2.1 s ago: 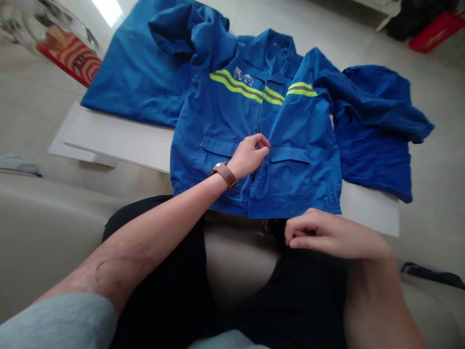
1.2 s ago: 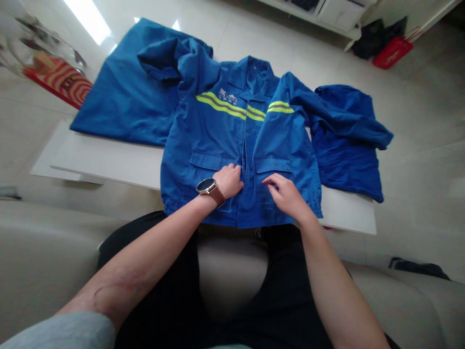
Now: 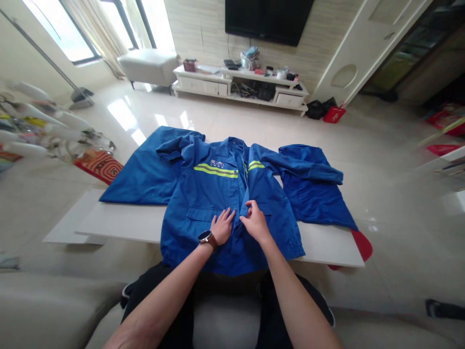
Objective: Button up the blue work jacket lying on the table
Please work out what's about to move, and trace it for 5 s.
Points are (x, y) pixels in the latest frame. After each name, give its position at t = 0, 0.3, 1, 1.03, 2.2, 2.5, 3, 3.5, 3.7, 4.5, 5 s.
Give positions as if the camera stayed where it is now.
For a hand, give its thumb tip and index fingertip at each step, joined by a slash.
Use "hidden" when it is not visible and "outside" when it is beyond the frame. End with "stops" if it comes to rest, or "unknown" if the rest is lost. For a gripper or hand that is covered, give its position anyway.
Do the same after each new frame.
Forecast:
blue work jacket with reflective stripes: (234, 197) (235, 205) (235, 207) (235, 206) (233, 201) stops
left hand: (231, 223)/(235, 211) (228, 243)/(230, 228) (210, 240)/(206, 230) (212, 237)/(209, 229) (231, 226)/(233, 226) (234, 226)/(235, 226) (233, 225)/(236, 226) (231, 224)/(235, 226) (232, 226)/(236, 226) (235, 223)/(235, 223) (235, 222)/(233, 219)
right hand: (243, 217)/(245, 206) (240, 232)/(235, 217) (293, 210)/(302, 206) (292, 211)/(302, 208) (243, 225)/(239, 223) (245, 226)/(240, 225) (242, 225)/(238, 225) (242, 223)/(236, 224) stops

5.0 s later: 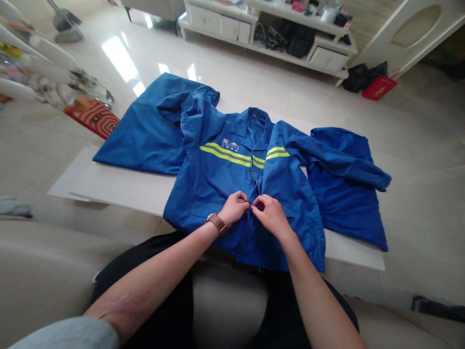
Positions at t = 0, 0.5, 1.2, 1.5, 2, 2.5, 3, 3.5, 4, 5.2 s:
left hand: (249, 206)/(247, 202) (251, 207)/(249, 200) (251, 207)/(249, 194) (251, 206)/(249, 193) (248, 209)/(253, 198) (240, 212)/(244, 204) (241, 216)/(245, 201) (243, 218)/(244, 201) (239, 206)/(244, 204) (255, 179)/(258, 180)
right hand: (254, 207)/(253, 208) (255, 203)/(255, 205) (257, 201)/(254, 203) (255, 202)/(251, 202) (255, 206)/(250, 201) (259, 207)/(257, 208) (261, 206)/(254, 196) (256, 197)/(254, 191) (267, 185)/(261, 181) (263, 181)/(260, 179)

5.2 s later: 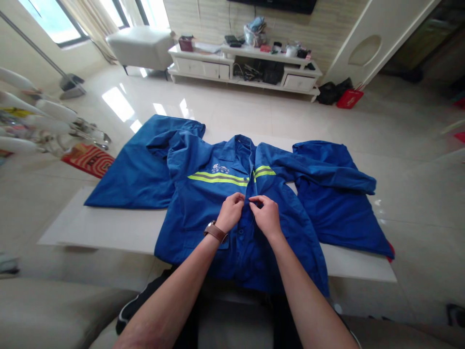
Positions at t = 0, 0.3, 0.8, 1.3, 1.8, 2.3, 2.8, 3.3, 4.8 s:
left hand: (243, 201)/(247, 202) (248, 198)/(248, 202) (247, 199)/(244, 200) (243, 201)/(240, 198) (243, 200)/(238, 198) (246, 202)/(239, 195) (245, 200)/(241, 195) (244, 189)/(244, 188) (243, 189)/(247, 187)
right hand: (251, 202)/(248, 201) (251, 202)/(248, 201) (250, 204)/(246, 202) (249, 204)/(246, 201) (249, 204)/(245, 202) (249, 204)/(244, 198) (251, 204)/(245, 199) (249, 205)/(245, 201) (257, 196)/(253, 191)

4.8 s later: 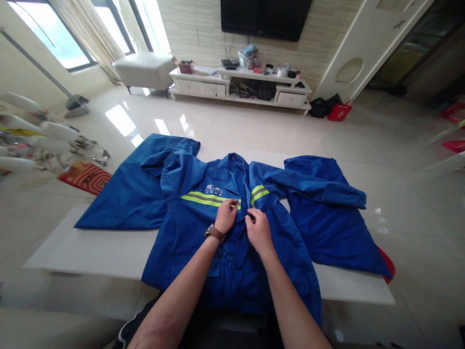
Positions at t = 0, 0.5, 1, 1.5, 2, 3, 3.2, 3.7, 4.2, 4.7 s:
left hand: (235, 207)/(239, 204) (236, 202)/(237, 204) (234, 208)/(234, 210) (240, 212)/(245, 211) (240, 214)/(244, 209) (240, 211)/(241, 210) (238, 211)/(240, 211) (240, 212)/(242, 212) (246, 211)/(243, 212) (242, 209)/(239, 206)

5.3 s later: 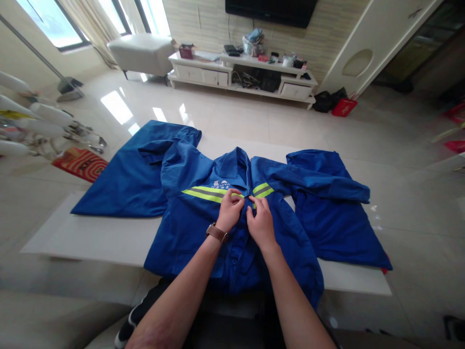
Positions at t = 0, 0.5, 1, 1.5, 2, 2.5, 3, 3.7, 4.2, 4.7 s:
left hand: (246, 200)/(241, 195) (246, 201)/(245, 196) (246, 205)/(249, 199) (253, 204)/(248, 214) (247, 202)/(245, 211) (246, 199)/(247, 207) (245, 199)/(244, 206) (245, 198)/(243, 204) (180, 161)/(172, 153) (105, 221)/(85, 211)
right hand: (250, 206)/(247, 197) (249, 206)/(247, 199) (250, 207)/(250, 204) (253, 207)/(250, 206) (250, 208)/(246, 204) (250, 206)/(247, 199) (252, 209)/(243, 200) (255, 208)/(249, 202) (284, 171)/(285, 165) unknown

